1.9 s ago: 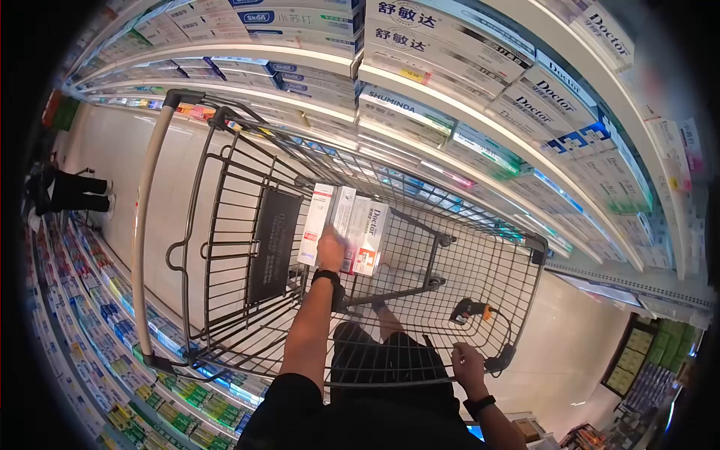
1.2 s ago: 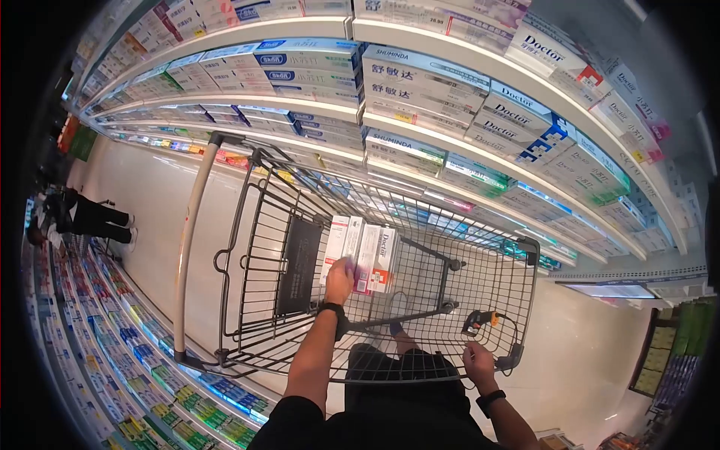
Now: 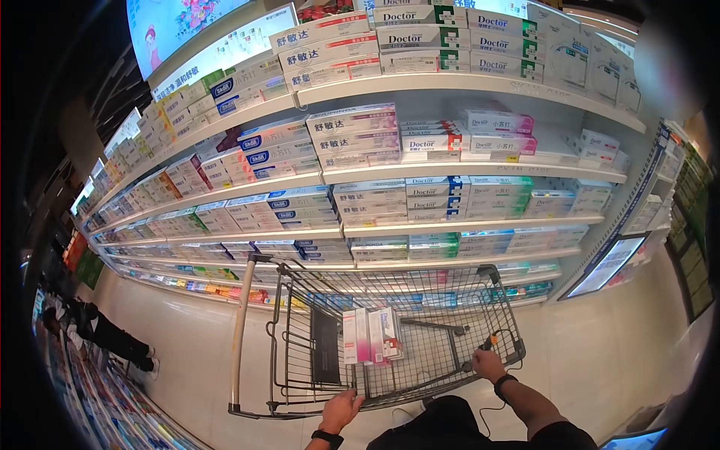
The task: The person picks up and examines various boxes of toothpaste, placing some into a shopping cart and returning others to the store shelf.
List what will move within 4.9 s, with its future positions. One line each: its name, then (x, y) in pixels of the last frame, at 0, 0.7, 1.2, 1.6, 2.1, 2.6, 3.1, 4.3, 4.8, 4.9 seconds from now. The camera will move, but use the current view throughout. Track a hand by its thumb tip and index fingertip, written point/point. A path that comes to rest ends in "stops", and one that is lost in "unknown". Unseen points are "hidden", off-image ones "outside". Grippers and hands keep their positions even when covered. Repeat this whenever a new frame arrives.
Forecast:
metal shopping cart: (380, 335) (379, 337) (393, 337) (396, 333) (390, 345) (372, 342) (378, 342) (381, 340) stops
left hand: (363, 397)/(355, 392) (359, 394)/(347, 393) (358, 395)/(345, 392) (357, 396)/(346, 392) (359, 396)/(347, 391) (355, 393)/(345, 390) (365, 384)/(355, 379) (366, 343)/(359, 341) stops

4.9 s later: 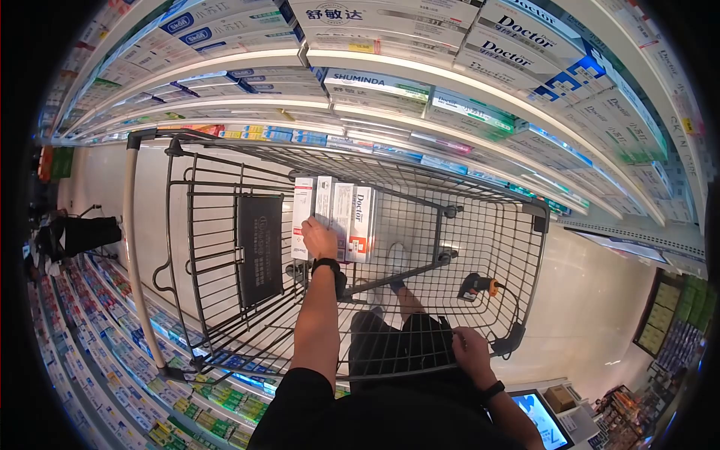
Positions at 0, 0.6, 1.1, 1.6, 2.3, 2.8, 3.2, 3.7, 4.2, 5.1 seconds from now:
metal shopping cart: (350, 247) (349, 248) (348, 247) (348, 247) (364, 257) (404, 282) (445, 302) (491, 299) (517, 296) (530, 296)
white and pink toothpaste box: (339, 218) (339, 218) (330, 216) (335, 215) (345, 216) (375, 235) (418, 258) (468, 263) (498, 262) (503, 262)
left hand: (328, 229)/(316, 223) (326, 226)/(312, 222) (336, 226)/(323, 225) (343, 228)/(333, 228) (357, 226)/(349, 215) (388, 244)/(378, 234) (436, 265)/(419, 256) (486, 269)/(468, 261) (511, 271)/(498, 258) (512, 278)/(503, 267)
right hand: (455, 338)/(456, 330) (455, 338)/(456, 330) (455, 337)/(455, 330) (455, 338)/(456, 330) (461, 339)/(462, 334) (499, 354)/(501, 348) (543, 358)/(543, 353) (571, 346)/(572, 342) (585, 342)/(586, 339) (593, 341)/(593, 337)

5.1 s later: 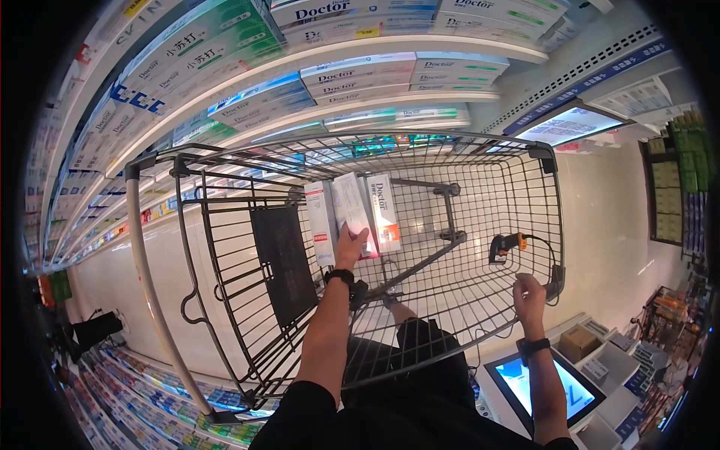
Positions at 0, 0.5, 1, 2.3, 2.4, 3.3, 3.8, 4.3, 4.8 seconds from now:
left hand: (365, 230)/(356, 222) (372, 231)/(362, 219) (368, 228)/(355, 220) (366, 228)/(345, 213) (367, 228)/(340, 214) (373, 227)/(351, 216) (369, 226)/(347, 216) (360, 229)/(339, 220) (365, 226)/(338, 219)

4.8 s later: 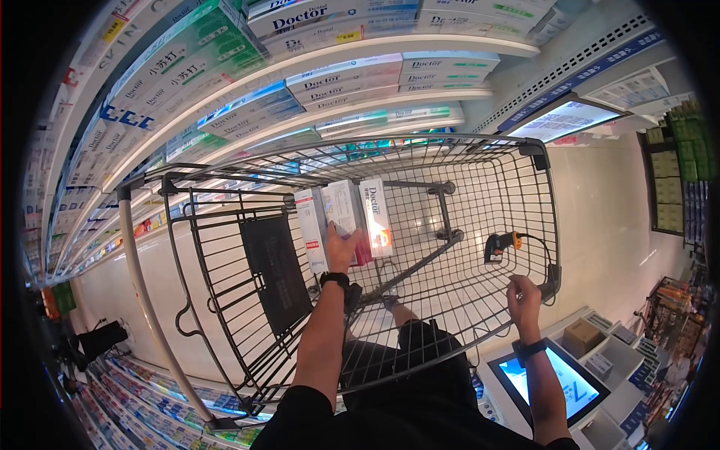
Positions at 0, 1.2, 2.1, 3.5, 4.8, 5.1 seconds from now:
metal shopping cart: (363, 251) (363, 251) (364, 253) (374, 278) (340, 255) (340, 255)
left hand: (360, 231)/(334, 223) (339, 237)/(329, 227) (324, 244)/(302, 233) (360, 376)/(345, 355) (320, 256)/(337, 259) (333, 261)/(337, 265)
right hand: (512, 283)/(512, 279) (511, 284)/(510, 279) (510, 284)/(509, 280) (511, 286)/(510, 284) (319, 200)/(321, 187) (325, 202)/(325, 191)

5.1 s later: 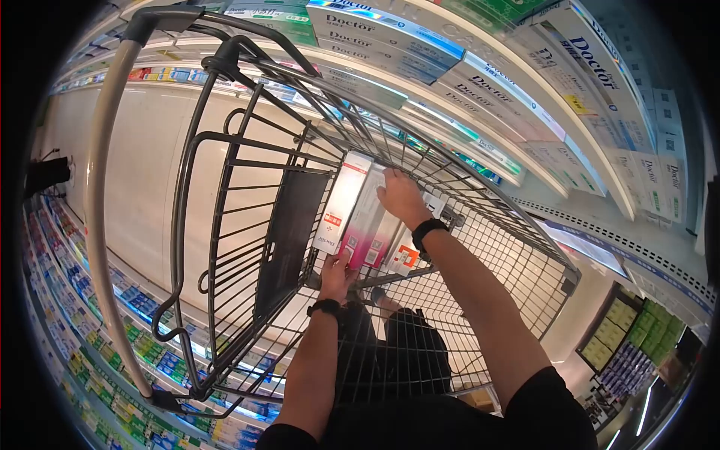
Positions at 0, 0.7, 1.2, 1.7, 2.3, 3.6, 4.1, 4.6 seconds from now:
white and pink toothpaste box: (371, 223) (386, 227) (391, 229) (392, 231) (399, 243) (413, 287) stops
Doctor toothpaste box with orange-red end: (409, 240) (409, 240) (418, 235) (416, 235) (424, 249) (418, 265) (427, 267) (434, 275)
left hand: (346, 251)/(345, 254) (390, 254)/(375, 232) (404, 227)/(392, 209) (383, 209)/(391, 214) (390, 221)/(399, 226) (389, 276)/(406, 271) (354, 266)/(351, 271) (347, 226)/(330, 210)
right hand: (381, 189)/(386, 176) (403, 205)/(404, 189) (444, 220)/(423, 215) (439, 217)/(415, 219) (448, 230)/(422, 225) (426, 242)/(421, 252) (455, 244)/(447, 251) (484, 328)/(473, 317)

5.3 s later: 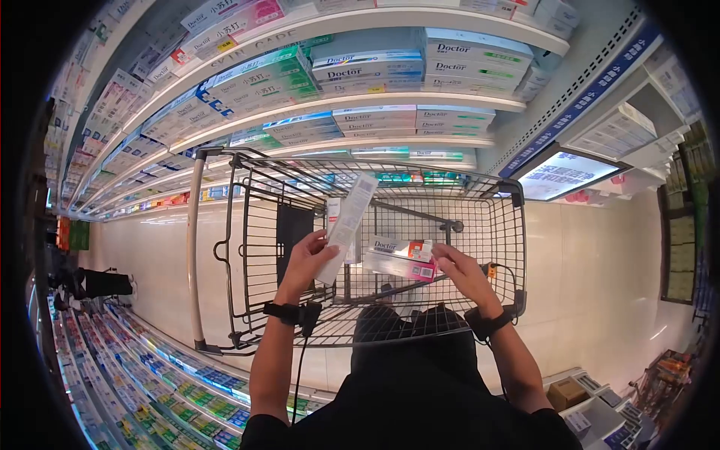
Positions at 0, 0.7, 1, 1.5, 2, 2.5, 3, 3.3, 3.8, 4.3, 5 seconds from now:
white Doctor toothpaste box with red stripe: (348, 227) (485, 271) (525, 266) (480, 271) (409, 278) (433, 286) (467, 201) (511, 243) (520, 214) (530, 163) (511, 1)
left hand: (337, 248)/(328, 233) (426, 303)/(440, 239) (459, 310)/(408, 207) (402, 308)/(353, 213) (412, 325)/(423, 230) (428, 391)/(411, 233) (498, 312)/(483, 230) (472, 343)/(500, 203) (455, 229)/(439, 148) (423, 151)/(415, 113) (422, 12)/outside
right hand: (441, 260)/(437, 248) (551, 275)/(539, 239) (608, 287)/(597, 229) (554, 319)/(554, 246) (486, 336)/(504, 329) (543, 324)/(532, 261) (480, 343)/(485, 270) (604, 297)/(604, 202) (624, 231)/(587, 192) (620, 195)/(589, 167) (613, 51)/(597, 28)

